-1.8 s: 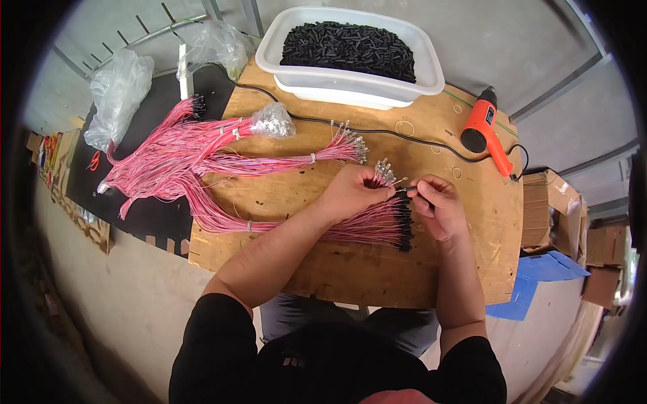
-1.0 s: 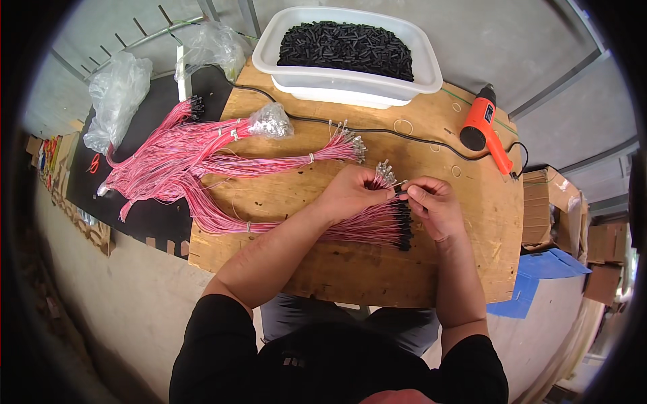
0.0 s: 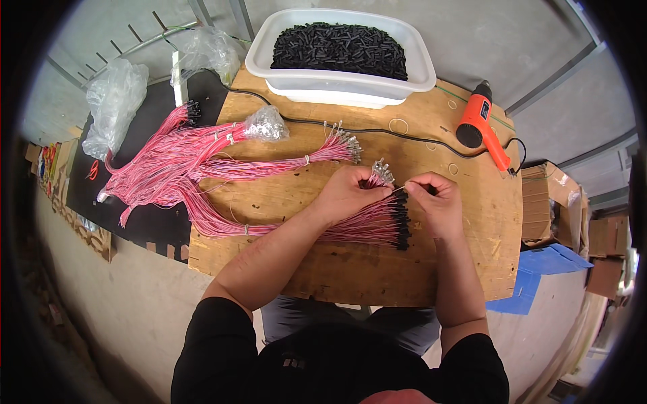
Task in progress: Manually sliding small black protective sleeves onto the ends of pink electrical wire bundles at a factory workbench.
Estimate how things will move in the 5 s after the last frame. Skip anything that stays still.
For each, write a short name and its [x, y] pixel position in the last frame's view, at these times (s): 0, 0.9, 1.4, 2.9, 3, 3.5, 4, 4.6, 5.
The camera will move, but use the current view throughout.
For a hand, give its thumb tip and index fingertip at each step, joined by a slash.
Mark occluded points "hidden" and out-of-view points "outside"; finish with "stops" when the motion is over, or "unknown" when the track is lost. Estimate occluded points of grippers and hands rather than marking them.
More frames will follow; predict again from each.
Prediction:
small black sleeve: hidden [436, 166] [405, 183] [403, 186] [403, 185] [401, 184] [404, 185] [402, 189] [400, 190]
right hand: [408, 184]/[407, 183] [439, 169]/[436, 160] [409, 184]/[408, 178] [405, 187]/[405, 178] [404, 188]/[404, 179] [404, 189]/[404, 183] [407, 185]/[408, 178] [413, 183]/[406, 183] [411, 184]/[405, 184]

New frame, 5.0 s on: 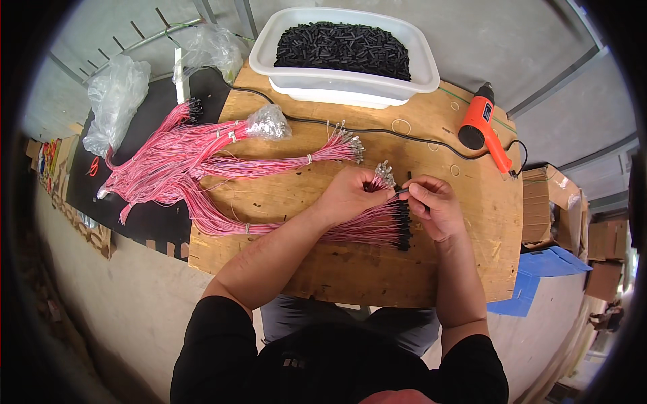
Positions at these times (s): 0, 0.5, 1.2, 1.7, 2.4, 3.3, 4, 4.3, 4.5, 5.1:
right hand: [413, 184]/[407, 185] [422, 179]/[414, 179] [413, 176]/[418, 174] [427, 173]/[427, 176] [402, 188]/[404, 185] [413, 184]/[409, 178] [408, 187]/[407, 179] stops

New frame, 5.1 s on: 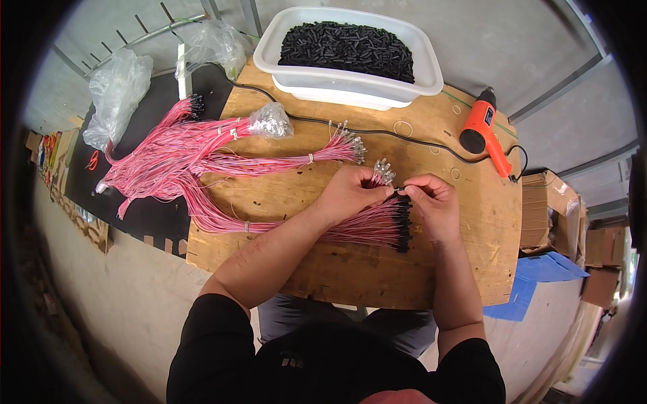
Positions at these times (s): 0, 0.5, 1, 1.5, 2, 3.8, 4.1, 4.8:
small black sleeve: hidden hidden hidden hidden hidden hidden [418, 179] [402, 186]
right hand: [408, 188]/[407, 183] [416, 184]/[409, 185] [411, 189]/[405, 189] [417, 183]/[411, 185] [418, 184]/[415, 179] [434, 175]/[432, 167] [424, 180]/[419, 173] [406, 191]/[406, 184]

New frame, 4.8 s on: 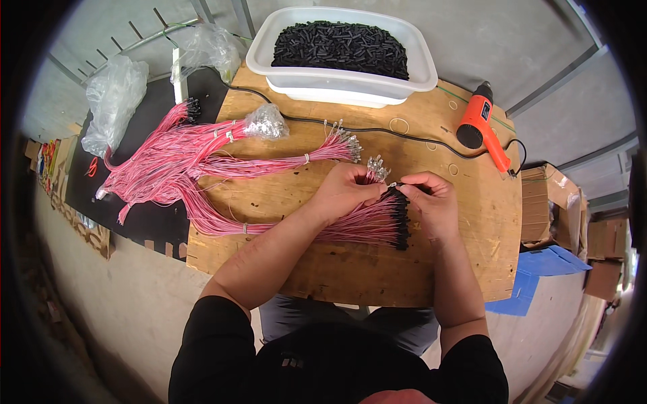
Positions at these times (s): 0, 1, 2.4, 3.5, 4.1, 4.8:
right hand: [404, 188]/[403, 181] [402, 187]/[400, 182] [404, 187]/[399, 187] [412, 181]/[407, 179] [403, 185]/[401, 184] [437, 168]/[433, 163]

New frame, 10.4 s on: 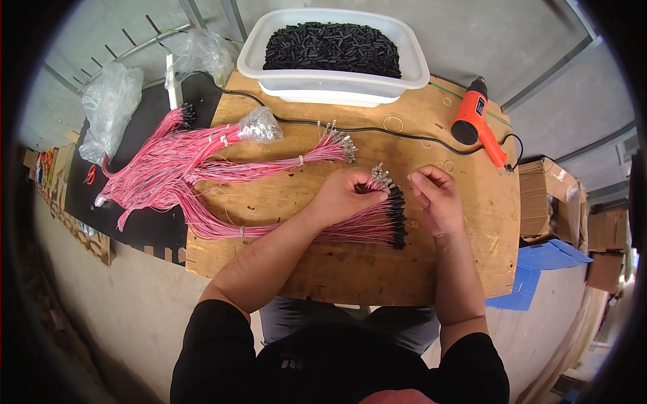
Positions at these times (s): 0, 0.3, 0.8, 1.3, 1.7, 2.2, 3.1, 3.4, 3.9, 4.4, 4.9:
small black sleeve: hidden hidden hidden [421, 169] [410, 175] [397, 183] [396, 184] [396, 184] [397, 184] [397, 187] [394, 189]
right hand: [415, 176]/[411, 178] [400, 185]/[399, 183] [409, 179]/[407, 176] [426, 168]/[423, 159] [416, 174]/[412, 170] [401, 188]/[403, 179] [401, 186]/[401, 178] [401, 186]/[401, 178] [404, 182]/[403, 177] [407, 180]/[400, 180] [403, 183]/[398, 182]

